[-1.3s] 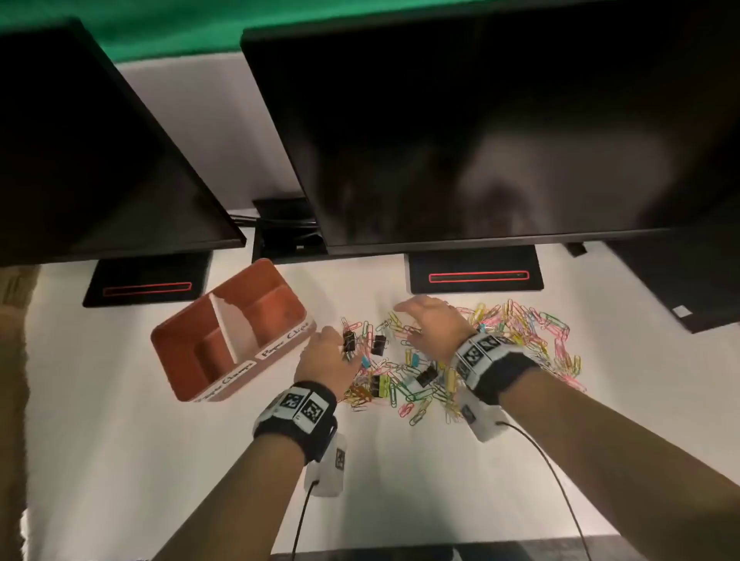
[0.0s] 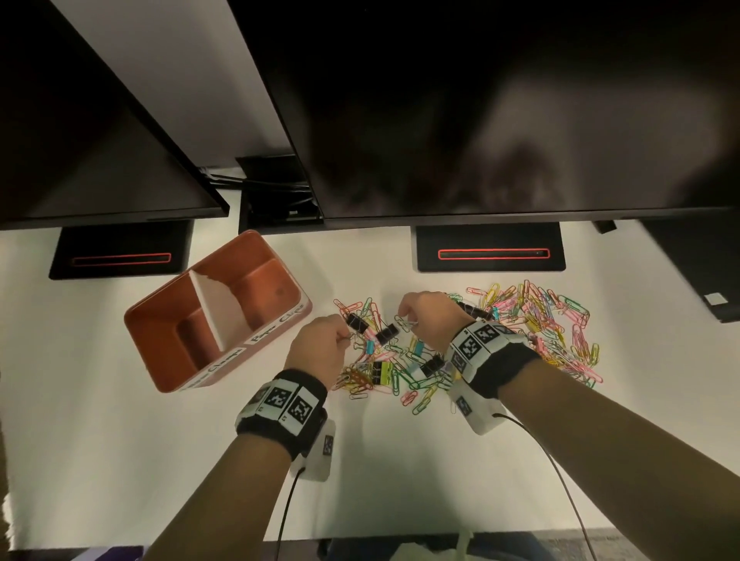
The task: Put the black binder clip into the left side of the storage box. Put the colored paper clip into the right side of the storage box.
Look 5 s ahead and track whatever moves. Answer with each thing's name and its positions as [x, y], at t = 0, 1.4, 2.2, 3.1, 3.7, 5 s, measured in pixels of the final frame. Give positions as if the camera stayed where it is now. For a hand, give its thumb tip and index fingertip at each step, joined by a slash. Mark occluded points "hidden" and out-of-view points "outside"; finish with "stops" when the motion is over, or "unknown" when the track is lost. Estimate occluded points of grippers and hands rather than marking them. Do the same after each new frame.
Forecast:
black binder clip: [356, 323] [351, 307] [351, 307] [351, 307] [361, 320] [360, 319]
small bunch of colored paper clips: hidden hidden [254, 276] [250, 298] stops
left hand: [343, 338]/[347, 336] [352, 336]/[355, 335] [223, 302]/[219, 295] [326, 321]/[343, 267] [335, 317]/[345, 313] [350, 401]/[357, 374]
right hand: [422, 320]/[402, 312] [419, 325]/[407, 327] [250, 287]/[245, 281] [367, 321]/[349, 290] [394, 313]/[388, 313] [392, 319]/[388, 317]

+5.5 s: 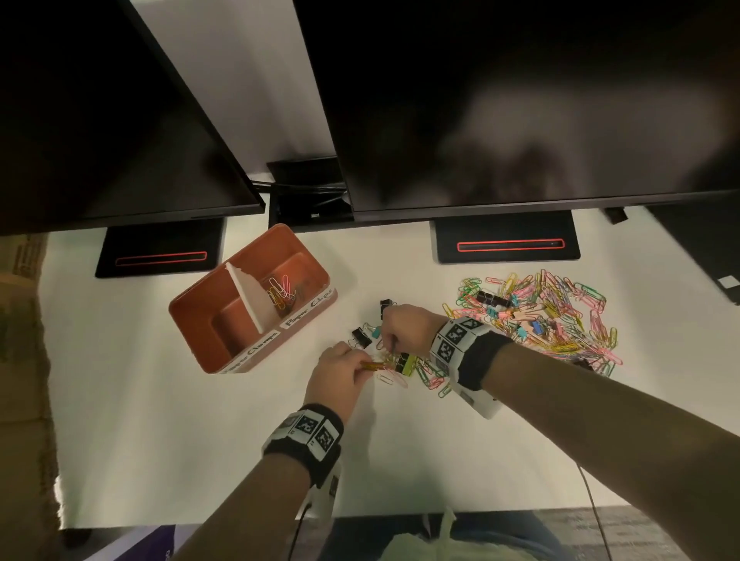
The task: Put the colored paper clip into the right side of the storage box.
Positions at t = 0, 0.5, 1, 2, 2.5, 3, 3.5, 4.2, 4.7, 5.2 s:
orange and yellow paper clips: [372, 365] [364, 364] [327, 334] hidden hidden hidden hidden hidden hidden hidden
small bunch of colored paper clips: hidden hidden hidden [371, 370] [371, 370] [382, 369] [384, 367] [359, 339] [271, 282] hidden
left hand: [372, 371]/[372, 358] [364, 364]/[364, 361] [330, 343]/[329, 335] [357, 383]/[354, 359] [395, 391]/[383, 348] [385, 371]/[385, 364] [385, 367]/[382, 365] [365, 344]/[366, 342] [257, 273]/[257, 252] [364, 395]/[342, 385]
right hand: [396, 345]/[391, 349] [388, 345]/[388, 342] [380, 335]/[381, 335] [401, 354]/[405, 353] [434, 376]/[420, 342] [422, 360]/[417, 343] [428, 355]/[425, 352] [417, 338]/[418, 342] [274, 274]/[274, 250] [442, 387]/[419, 357]

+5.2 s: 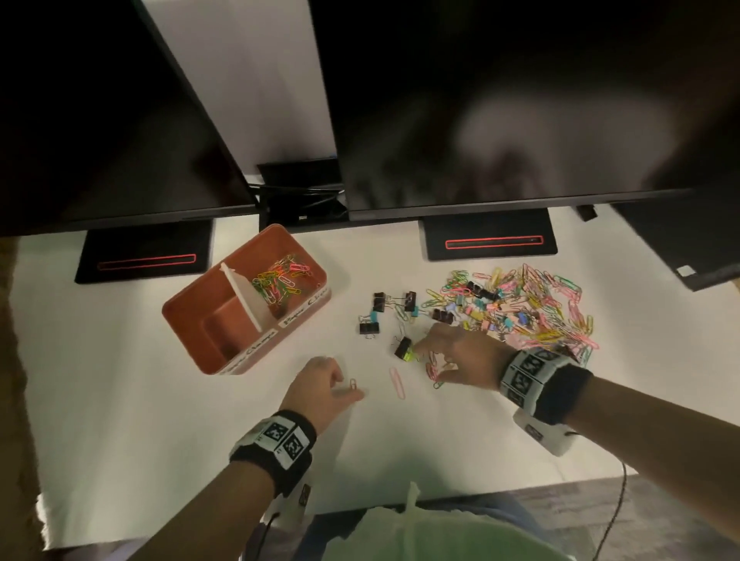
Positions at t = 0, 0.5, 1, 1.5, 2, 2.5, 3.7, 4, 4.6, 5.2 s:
pink paper clips: [397, 382] [398, 386] [400, 388] [402, 321] [400, 326] [406, 326] hidden hidden [410, 334] [338, 291]
left hand: [364, 390]/[341, 381] [390, 389]/[399, 376] [401, 382]/[393, 381] [403, 320]/[410, 310] [405, 318]/[401, 316] [410, 322]/[409, 317] [393, 332]/[401, 327] [391, 333]/[400, 329] [408, 327]/[409, 325] [402, 317]/[408, 313]
right hand: [438, 377]/[415, 350] [435, 373]/[426, 365] [442, 364]/[441, 359] [444, 362]/[433, 349] [437, 355]/[432, 357] [441, 345]/[430, 337] [457, 357]/[448, 355] [456, 354]/[451, 356] [439, 331]/[437, 331] [445, 327]/[440, 330]

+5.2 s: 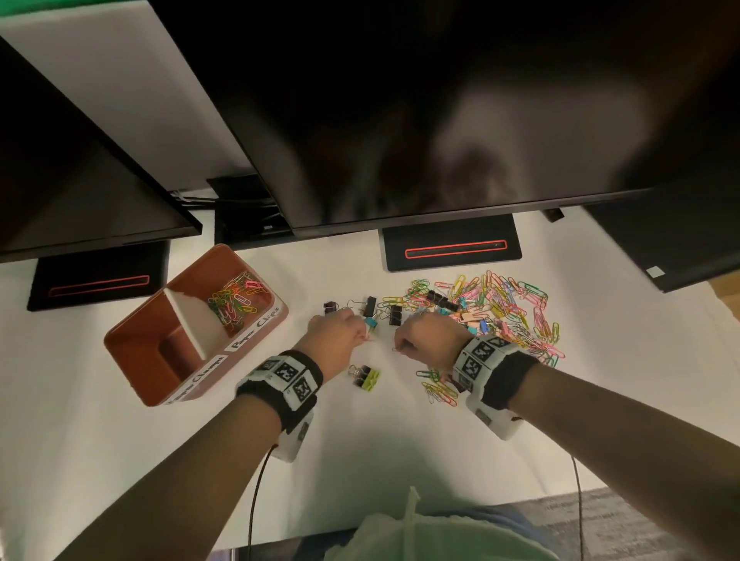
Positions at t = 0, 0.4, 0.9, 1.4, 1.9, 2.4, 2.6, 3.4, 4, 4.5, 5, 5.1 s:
pink paper clips: [286, 312] [215, 281] hidden hidden hidden hidden hidden hidden hidden hidden hidden hidden
yellow paper clip: hidden hidden hidden hidden [402, 321] [397, 307] [378, 279] [371, 277] [371, 275] [376, 275] [214, 287] hidden
pink and green paper clips: hidden hidden hidden [415, 295] [414, 309] [420, 292] [423, 291] [411, 313] [412, 300] [416, 282] [232, 293] [221, 301]
left hand: [356, 334]/[364, 329] [216, 287]/[216, 285] [298, 295]/[301, 278] [393, 291]/[399, 283] [395, 309]/[394, 308] [395, 301]/[392, 302] [376, 279]/[373, 277] [371, 326]/[367, 327] [373, 271]/[365, 262] [369, 271]/[369, 268] [216, 294]/[212, 290] [201, 296]/[206, 286]
right hand: [400, 343]/[397, 345] [243, 291]/[244, 289] [362, 281]/[360, 273] [411, 302]/[405, 282] [417, 307]/[411, 302] [420, 292]/[413, 285] [421, 292]/[413, 286] [415, 312]/[412, 308] [413, 298]/[405, 295] [413, 282]/[406, 276] [217, 296]/[217, 273] [203, 284]/[211, 269]

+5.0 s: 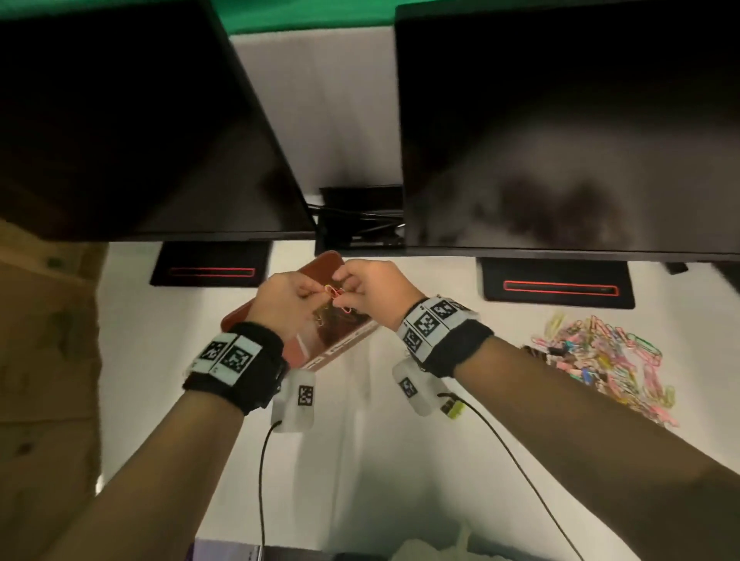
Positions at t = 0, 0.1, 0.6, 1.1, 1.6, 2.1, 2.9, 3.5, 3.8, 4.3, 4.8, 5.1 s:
small bunch of colored paper clips: hidden hidden hidden hidden hidden hidden [590, 357] [499, 330] [337, 301] hidden hidden hidden
pink paper clips: hidden hidden hidden hidden hidden hidden [556, 347] [437, 306] [321, 297] hidden hidden hidden
left hand: [328, 298]/[327, 295] [315, 298]/[318, 289] [446, 342]/[452, 337] [570, 413]/[547, 371] [565, 361]/[552, 326] [564, 345]/[556, 325] [547, 345]/[550, 340] [440, 308]/[442, 308] [332, 305]/[329, 291] [388, 300]/[395, 288] [554, 341]/[560, 325] [573, 360]/[577, 341]
right hand: [334, 301]/[334, 279] [323, 288]/[327, 274] [498, 342]/[493, 343] [585, 410]/[568, 389] [596, 342]/[579, 323] [614, 353]/[602, 327] [596, 360]/[587, 359] [505, 329]/[501, 325] [341, 295]/[339, 289] [446, 306]/[437, 303] [650, 362]/[622, 335] [632, 369]/[612, 341]

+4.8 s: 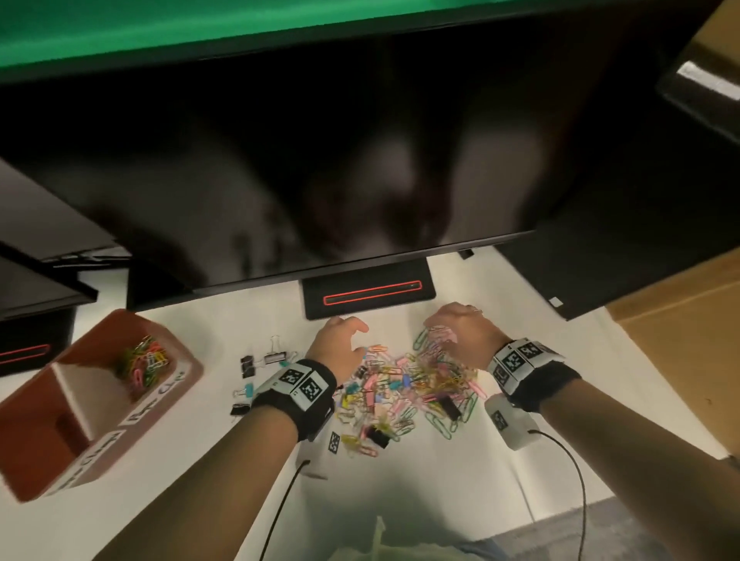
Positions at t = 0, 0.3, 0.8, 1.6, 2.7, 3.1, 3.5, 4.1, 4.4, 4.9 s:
pink and yellow paper clips: hidden hidden [388, 366] [390, 360] [166, 346] hidden hidden hidden hidden hidden
small bunch of colored paper clips: [425, 341] [425, 342] [414, 343] [414, 334] [241, 335] [103, 376] hidden hidden hidden hidden
left hand: [363, 347]/[369, 330] [389, 358]/[393, 339] [389, 360]/[388, 356] [390, 361]/[386, 353] [172, 353]/[167, 358] [81, 367]/[92, 345] [236, 340]/[243, 331] [352, 371]/[343, 350] [340, 374]/[337, 356] [330, 351]/[322, 352]
right hand: [446, 344]/[425, 325] [436, 354]/[420, 332] [426, 349]/[421, 339] [423, 334]/[419, 329] [243, 338]/[238, 336] [101, 359]/[97, 334] [320, 329]/[312, 321] [398, 354]/[392, 335] [398, 354]/[391, 351] [374, 365]/[363, 372]

